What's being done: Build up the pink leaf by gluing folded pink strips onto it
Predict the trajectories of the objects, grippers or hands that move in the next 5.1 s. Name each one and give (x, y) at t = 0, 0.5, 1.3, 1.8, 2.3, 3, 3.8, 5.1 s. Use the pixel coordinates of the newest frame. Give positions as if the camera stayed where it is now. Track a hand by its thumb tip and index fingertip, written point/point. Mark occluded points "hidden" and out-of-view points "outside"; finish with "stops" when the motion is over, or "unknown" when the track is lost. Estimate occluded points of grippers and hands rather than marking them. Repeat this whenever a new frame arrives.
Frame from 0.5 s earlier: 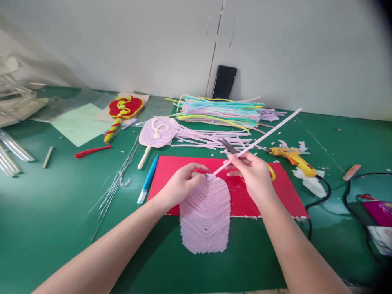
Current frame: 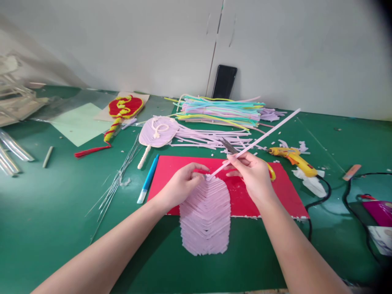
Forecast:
pink pipe-cleaner leaf: (205, 216) (205, 216) (207, 216) (207, 216) (208, 214) (206, 213) (205, 212) (207, 184)
long pink pipe-cleaner strip: (255, 142) (255, 142) (260, 142) (258, 142) (264, 141) (254, 146) (256, 150) (240, 146)
left hand: (201, 176)/(208, 171) (207, 173)/(208, 172) (211, 182)/(211, 174) (209, 180)/(210, 173) (211, 177)/(208, 174) (207, 174)/(206, 174) (207, 174)/(206, 173) (207, 163)/(208, 164)
right hand: (229, 155)/(231, 158) (228, 156)/(230, 159) (230, 155)/(232, 158) (230, 155)/(232, 158) (233, 153)/(233, 156) (217, 169)/(217, 170) (214, 175)/(211, 173) (238, 155)/(229, 158)

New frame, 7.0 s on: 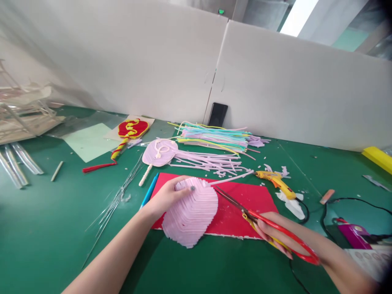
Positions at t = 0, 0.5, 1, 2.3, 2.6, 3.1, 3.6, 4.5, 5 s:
pink pipe-cleaner leaf: (190, 212) (194, 215) (194, 216) (193, 217) (193, 217) (195, 211) (198, 216) (193, 222) (191, 223)
long pink pipe-cleaner strip: (232, 179) (233, 179) (233, 178) (231, 182) (238, 186) stops
scissors with red and yellow handles: hidden (250, 219) (248, 217) (246, 220) (245, 218) (256, 198) stops
left hand: (196, 188)/(197, 180) (198, 191)/(198, 189) (199, 191)/(198, 189) (200, 190)/(197, 195) (199, 190)/(196, 195) (197, 186)/(196, 187) (200, 190)/(200, 190) stops

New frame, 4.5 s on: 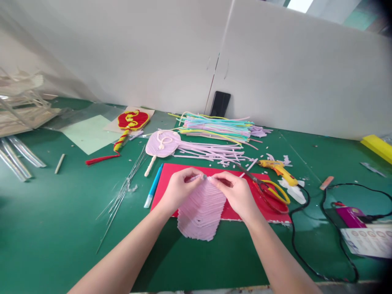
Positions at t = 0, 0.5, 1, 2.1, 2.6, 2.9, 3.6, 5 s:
long pink pipe-cleaner strip: (246, 171) (246, 171) (246, 171) (246, 171) (246, 171) (246, 171) (238, 188) (240, 200)
right hand: (211, 179)/(210, 180) (211, 180)/(210, 180) (210, 180)/(207, 179) (213, 181)/(208, 179) (212, 182)/(207, 180) (233, 176)/(226, 172) (241, 187)/(236, 189) (215, 179)/(212, 181)

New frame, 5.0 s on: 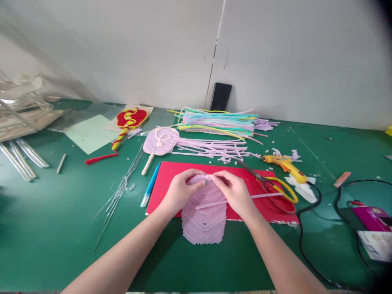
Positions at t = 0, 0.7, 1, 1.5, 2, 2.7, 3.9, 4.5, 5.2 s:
long pink pipe-cleaner strip: (239, 200) (239, 200) (239, 200) (239, 200) (239, 200) (236, 202) (236, 192) (238, 189) (240, 188)
left hand: (206, 180)/(206, 176) (205, 177)/(205, 178) (207, 179)/(207, 177) (205, 178)/(205, 179) (205, 179)/(204, 179) (198, 178)/(202, 175) (192, 178)/(198, 174) (187, 170)/(191, 166) (201, 185)/(202, 185)
right hand: (213, 177)/(210, 179) (212, 179)/(210, 179) (211, 182)/(210, 180) (210, 183)/(210, 181) (210, 183)/(208, 182) (223, 203)/(225, 197) (221, 193)/(220, 193) (218, 191)/(219, 191) (220, 186)/(218, 186)

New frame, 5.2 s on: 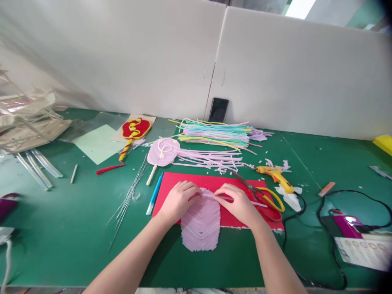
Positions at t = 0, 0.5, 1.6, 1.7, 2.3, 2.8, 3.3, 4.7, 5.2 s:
long pink pipe-cleaner strip: (233, 200) (238, 200) (240, 195) (239, 195) (237, 190) (237, 189) (240, 190) (242, 194) (238, 185)
left hand: (200, 196)/(200, 196) (202, 197)/(202, 198) (195, 202)/(198, 189) (201, 215)/(203, 197) (210, 218)/(205, 198) (208, 217)/(205, 198) (204, 204)/(206, 202) (211, 213)/(212, 219) (197, 201)/(199, 189)
right hand: (216, 197)/(215, 198) (209, 197)/(205, 197) (209, 195)/(207, 196) (207, 195)/(205, 196) (206, 193)/(205, 194) (209, 193)/(208, 194) (214, 198)/(209, 200) (218, 210)/(215, 214) (212, 195)/(208, 197)

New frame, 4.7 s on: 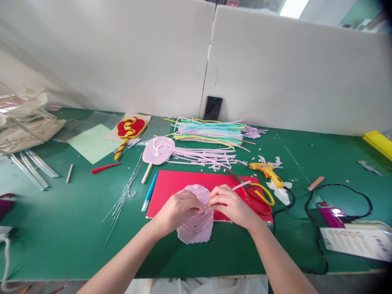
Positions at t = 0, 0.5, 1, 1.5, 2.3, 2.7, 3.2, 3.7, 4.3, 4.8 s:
long pink pipe-cleaner strip: (232, 189) (229, 181) (223, 175) (223, 174) (219, 171) (218, 172) (218, 172) (218, 172) (214, 171) (212, 174)
left hand: (202, 208)/(204, 214) (190, 197)/(192, 186) (198, 210)/(198, 192) (199, 211)/(199, 192) (199, 210)/(200, 192) (196, 208)/(200, 195) (196, 208)/(199, 192) (196, 208)/(199, 192) (197, 207)/(199, 192) (187, 198)/(190, 189)
right hand: (209, 205)/(207, 209) (204, 191)/(201, 193) (201, 188)/(198, 189) (207, 185)/(202, 188) (207, 185)/(200, 186) (207, 185)/(200, 185) (207, 186)/(200, 185) (207, 185)/(199, 184) (206, 185)/(201, 186) (221, 181)/(216, 180)

